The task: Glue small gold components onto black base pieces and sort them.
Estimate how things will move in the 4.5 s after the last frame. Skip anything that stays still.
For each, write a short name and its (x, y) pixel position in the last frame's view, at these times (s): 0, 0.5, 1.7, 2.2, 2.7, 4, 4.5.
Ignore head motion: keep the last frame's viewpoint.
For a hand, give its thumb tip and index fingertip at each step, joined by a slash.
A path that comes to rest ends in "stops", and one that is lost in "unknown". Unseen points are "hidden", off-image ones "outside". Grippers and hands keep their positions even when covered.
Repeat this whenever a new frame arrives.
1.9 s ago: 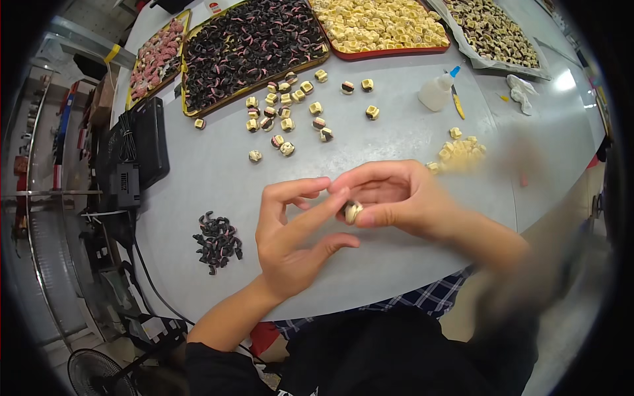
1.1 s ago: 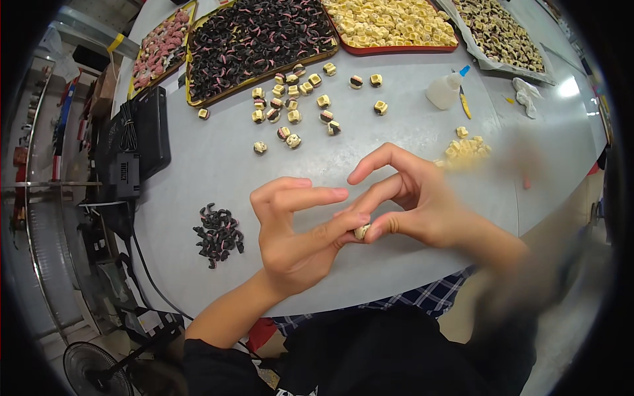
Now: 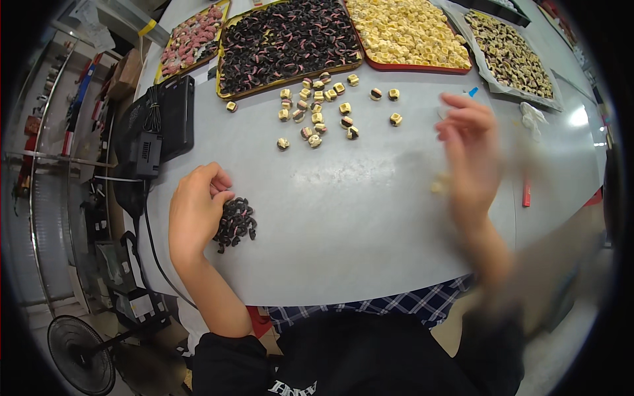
glue bottle with blue nozzle: (451, 107) (454, 108) (433, 167) (428, 172) (431, 172) (477, 107) (440, 122)
black U-shaped base piece: hidden hidden (362, 222) (364, 224) (363, 224) (356, 211) (353, 205)
left hand: (225, 195)/(223, 186) (314, 186)/(324, 177) (370, 238)/(356, 205) (373, 243)/(359, 206) (372, 243)/(359, 205) (363, 227)/(348, 187) (362, 219)/(345, 184)
right hand: (440, 135)/(450, 111) (456, 108)/(465, 94) (440, 160)/(425, 155) (429, 172)/(422, 161) (430, 172)/(424, 160) (477, 114)/(475, 89) (442, 133)/(451, 101)

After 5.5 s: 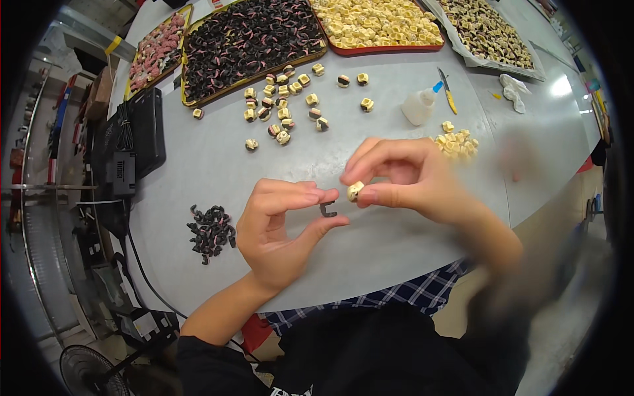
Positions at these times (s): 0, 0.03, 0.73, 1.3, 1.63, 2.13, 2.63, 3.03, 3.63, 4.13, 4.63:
black U-shaped base piece: (326, 209) (326, 209) (335, 218) (341, 230) (348, 223) (359, 244) (362, 251) (359, 237) (355, 220) (352, 215) (299, 106)
small gold cube component: (355, 191) (352, 192) (346, 214) (353, 227) (357, 225) (355, 249) (358, 257) (363, 272) (354, 212) (355, 209) (301, 104)
left hand: (340, 222)/(315, 196) (340, 222)/(315, 197) (339, 225)/(317, 210) (355, 239)/(332, 215) (350, 233)/(329, 213) (346, 241)/(351, 234) (347, 245)/(355, 241) (354, 262)/(362, 256) (352, 234)/(344, 199) (348, 225)/(342, 194) (216, 177)/(213, 162)
right hand: (366, 193)/(352, 171) (364, 196)/(349, 173) (353, 216)/(331, 185) (360, 224)/(331, 193) (366, 228)/(336, 187) (366, 253)/(386, 207) (369, 261)/(392, 202) (374, 275)/(391, 209) (361, 205)/(367, 187) (362, 190)/(361, 188) (375, 145)/(359, 141)

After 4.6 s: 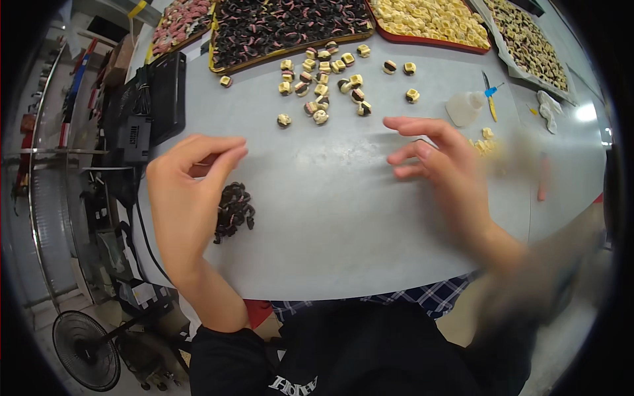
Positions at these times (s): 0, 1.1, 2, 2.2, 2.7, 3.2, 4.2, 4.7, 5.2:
glue bottle with blue nozzle: (464, 107) (465, 106) (420, 147) (481, 157) (487, 169) (473, 170) stops
black U-shaped base piece: hidden hidden (349, 183) (361, 202) (377, 229) (380, 234) stops
left hand: (242, 152)/(239, 135) (248, 144)/(247, 132) (353, 194)/(324, 141) (362, 211)/(321, 144) (381, 243)/(339, 189) (382, 249)/(343, 202) (381, 248)/(340, 202) unknown
right hand: (423, 141)/(404, 133) (473, 106)/(482, 84) (408, 167)/(415, 116) (451, 181)/(460, 126) (518, 186)/(477, 135) (505, 191)/(469, 145) (504, 184)/(468, 145) (499, 184)/(467, 142) (497, 179)/(463, 139)

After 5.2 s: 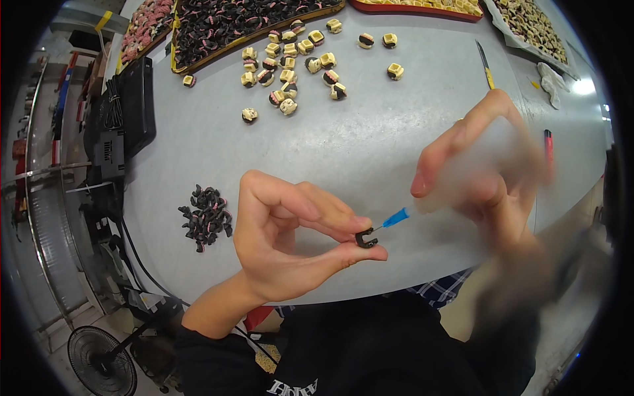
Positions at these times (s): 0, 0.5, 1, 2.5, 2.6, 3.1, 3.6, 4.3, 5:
glue bottle with blue nozzle: (475, 168) (528, 58) (465, 68) stops
black U-shaped base piece: (365, 239) (337, 211) (332, 191) (334, 196) (339, 203) (353, 219) (369, 237) (376, 138) (289, 138)
small gold cube component: hidden (461, 155) (461, 155) (386, 175) (371, 191) (365, 218) (378, 236) (374, 147) (289, 132)
left hand: (369, 250)/(312, 208) (353, 226)/(285, 182) (344, 207)/(276, 173) (347, 215)/(286, 193) (351, 219)/(294, 198) (366, 231)/(325, 219) (364, 223)/(376, 215) (313, 176)/(319, 144) (225, 172)/(217, 166)
right hand: (511, 183)/(462, 121) (527, 75)/(508, 39) (478, 75)/(495, 49) (392, 190)/(379, 157) (383, 204)/(370, 158) (379, 226)/(368, 183) (386, 247)/(403, 170) (381, 169)/(397, 137) (454, 115)/(460, 95)

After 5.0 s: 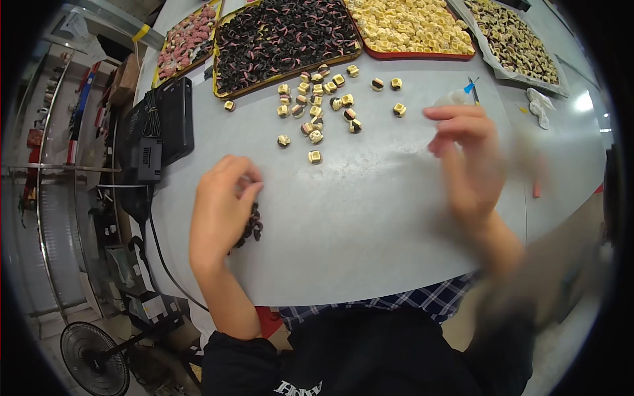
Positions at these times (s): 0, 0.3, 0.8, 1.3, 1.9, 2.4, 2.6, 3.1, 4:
glue bottle with blue nozzle: (451, 103) (451, 103) (442, 111) (461, 143) (450, 162) (448, 168) (451, 167) (449, 162) (451, 111)
black U-shaped base piece: hidden hidden (308, 178) (348, 205) (378, 236) (380, 238) (379, 238) (378, 236) (360, 208)
left hand: (258, 187)/(252, 181) (308, 190)/(307, 184) (308, 186)/(307, 168) (345, 215)/(325, 190) (368, 245)/(322, 204) (371, 246)/(323, 209) (371, 246)/(321, 208) (369, 244)/(319, 204) (353, 217)/(309, 185)
right hand: (442, 143)/(444, 128) (475, 111)/(497, 97) (440, 114)/(438, 98) (457, 144)/(443, 120) (461, 174)/(441, 157) (455, 183)/(442, 165) (459, 184)/(447, 165) (484, 179)/(453, 151) (454, 126)/(467, 95)

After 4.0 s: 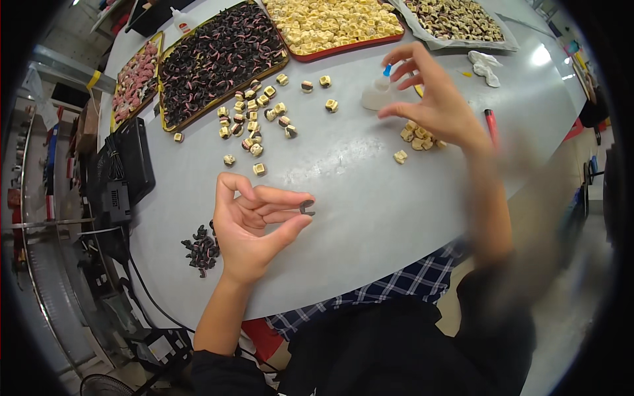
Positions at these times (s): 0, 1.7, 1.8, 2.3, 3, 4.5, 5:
black U-shaped base piece: (306, 208) (319, 216) (312, 217) (327, 199) (329, 240) (266, 132) (266, 132)
small gold cube component: (400, 156) (326, 209) (319, 210) (334, 205) (335, 237) (266, 128) (266, 128)
left hand: (302, 218)/(253, 196) (318, 224)/(268, 224) (314, 223)/(267, 224) (319, 223)/(295, 205) (326, 235)/(330, 218) (223, 198)/(222, 187) (307, 211)/(306, 184)
right hand: (390, 106)/(396, 72) (334, 208)/(312, 185) (329, 213)/(309, 188) (337, 216)/(305, 181) (339, 234)/(328, 188) (378, 101)/(383, 67) (376, 114)/(370, 80)

